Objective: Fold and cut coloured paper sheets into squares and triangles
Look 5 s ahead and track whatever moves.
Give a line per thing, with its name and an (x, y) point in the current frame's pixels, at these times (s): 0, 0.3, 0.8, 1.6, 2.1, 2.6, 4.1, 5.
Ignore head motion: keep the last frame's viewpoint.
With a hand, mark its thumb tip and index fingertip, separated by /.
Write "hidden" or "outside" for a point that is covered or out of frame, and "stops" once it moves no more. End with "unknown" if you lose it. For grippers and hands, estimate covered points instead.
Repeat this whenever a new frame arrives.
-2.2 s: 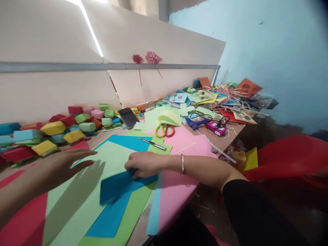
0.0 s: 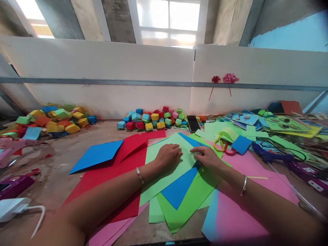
light green paper sheet: (167, 166) (176, 164) (232, 123) (188, 148) (177, 151) (184, 156) (180, 155) (181, 152)
left hand: (180, 154)/(181, 154) (178, 149)/(181, 146) (175, 142)/(174, 136) (175, 147)/(179, 145) (159, 163)/(166, 163) (167, 155)/(157, 162) (170, 170)/(173, 169) (174, 163)/(176, 157)
right hand: (195, 156)/(190, 151) (208, 145)/(207, 144) (205, 143)/(209, 126) (189, 173)/(179, 175) (203, 154)/(201, 140) (208, 166)/(205, 164) (205, 153)/(202, 155) (203, 150)/(203, 153)

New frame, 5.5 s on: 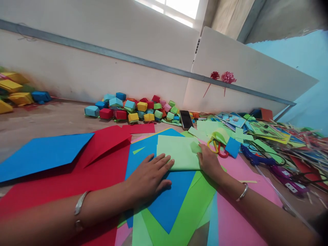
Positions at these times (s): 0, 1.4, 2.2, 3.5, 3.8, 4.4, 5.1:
light green paper sheet: (178, 153) (178, 160) stops
left hand: (170, 182)/(175, 162) (160, 183)/(167, 182) (158, 185)/(164, 185) (160, 190)/(163, 194) (160, 190)/(163, 195) (160, 188)/(164, 191) (159, 189)/(167, 184)
right hand: (200, 152)/(196, 146) (201, 153)/(200, 153) (198, 152)/(199, 152) stops

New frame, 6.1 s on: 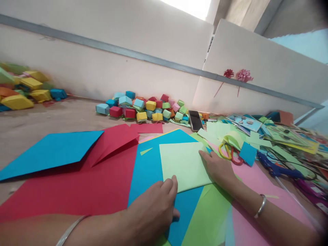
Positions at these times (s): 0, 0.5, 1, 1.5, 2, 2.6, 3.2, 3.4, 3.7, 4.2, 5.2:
light green paper sheet: (184, 165) (184, 164) (186, 164) stops
silver pen: hidden hidden hidden (235, 161) (235, 161) (252, 176) (263, 185) stops
left hand: (177, 211)/(177, 190) (178, 184)/(174, 185) (173, 186)/(185, 172) (174, 188)/(189, 173) (174, 189)/(188, 179) (176, 187)/(188, 178) (175, 187)/(187, 177) (175, 187)/(188, 178) (177, 186)/(187, 177) (176, 188)/(186, 176) (179, 184)/(187, 177)
right hand: (209, 159)/(200, 151) (208, 159)/(200, 151) (213, 155)/(212, 142) (192, 185)/(192, 170) (208, 182)/(213, 167) (268, 190)/(262, 188) (224, 200)/(206, 177) (232, 199)/(215, 177) (244, 193)/(237, 190) (193, 203)/(183, 186) (203, 201)/(191, 184)

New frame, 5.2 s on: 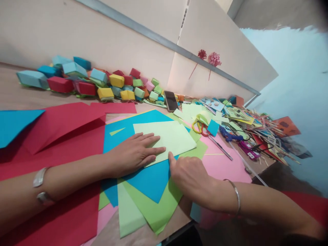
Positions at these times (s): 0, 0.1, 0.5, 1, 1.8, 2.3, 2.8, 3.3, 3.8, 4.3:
left hand: (156, 157)/(164, 151) (156, 157)/(164, 151) (155, 155)/(164, 150) (153, 158)/(164, 151) (159, 154)/(164, 141) (162, 170)/(154, 155) (151, 147)/(149, 151) (155, 154)/(151, 152) (147, 145)/(145, 151) (147, 146)/(139, 152)
right hand: (178, 165)/(168, 155) (169, 170)/(160, 159) (153, 184)/(145, 170) (190, 163)/(179, 152) (170, 160)/(170, 164) (183, 146)/(182, 152) (179, 158)/(172, 153) (172, 157)/(174, 162) (174, 152)/(174, 153) (175, 137)/(184, 142)

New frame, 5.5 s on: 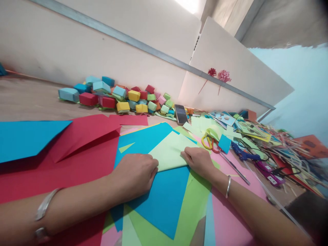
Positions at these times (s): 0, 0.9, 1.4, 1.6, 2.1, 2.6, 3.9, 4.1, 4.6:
left hand: (155, 166)/(148, 176) (154, 169)/(157, 169) (162, 196)/(157, 177) (161, 198)/(167, 167) (156, 202)/(154, 185) (155, 181)/(145, 183) (156, 167)/(148, 174) (157, 166)/(148, 174) (154, 165)/(147, 176)
right hand: (182, 152)/(189, 160) (182, 153)/(188, 161) (183, 153)/(185, 156) (182, 152)/(181, 150) (178, 153)/(173, 149) (180, 154)/(172, 149) (183, 151)/(183, 155) stops

